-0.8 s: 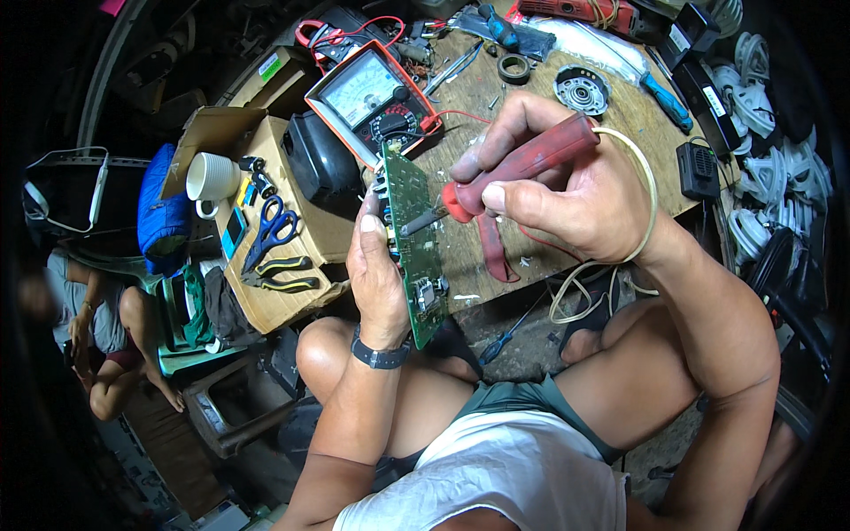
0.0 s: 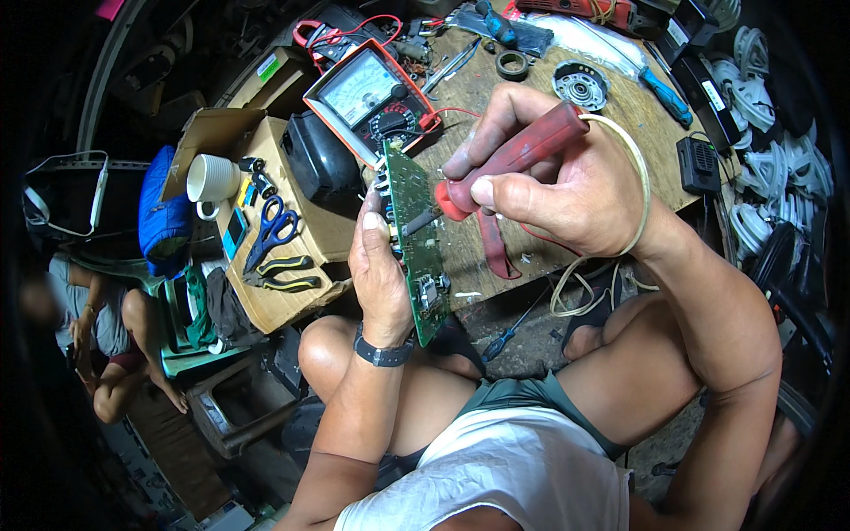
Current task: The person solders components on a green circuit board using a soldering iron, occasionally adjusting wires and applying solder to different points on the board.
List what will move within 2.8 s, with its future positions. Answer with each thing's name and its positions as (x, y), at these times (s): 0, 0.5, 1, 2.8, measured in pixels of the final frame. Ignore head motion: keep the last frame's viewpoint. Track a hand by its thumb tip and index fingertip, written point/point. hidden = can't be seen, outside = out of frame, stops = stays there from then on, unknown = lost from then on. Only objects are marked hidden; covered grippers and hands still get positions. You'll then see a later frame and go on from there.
red-handled soldering iron: (495, 169) (493, 163) (434, 149) (482, 164)
right hand: (481, 194)/(482, 165) (468, 194)/(477, 168) (424, 201)/(444, 154) (456, 195)/(470, 166)

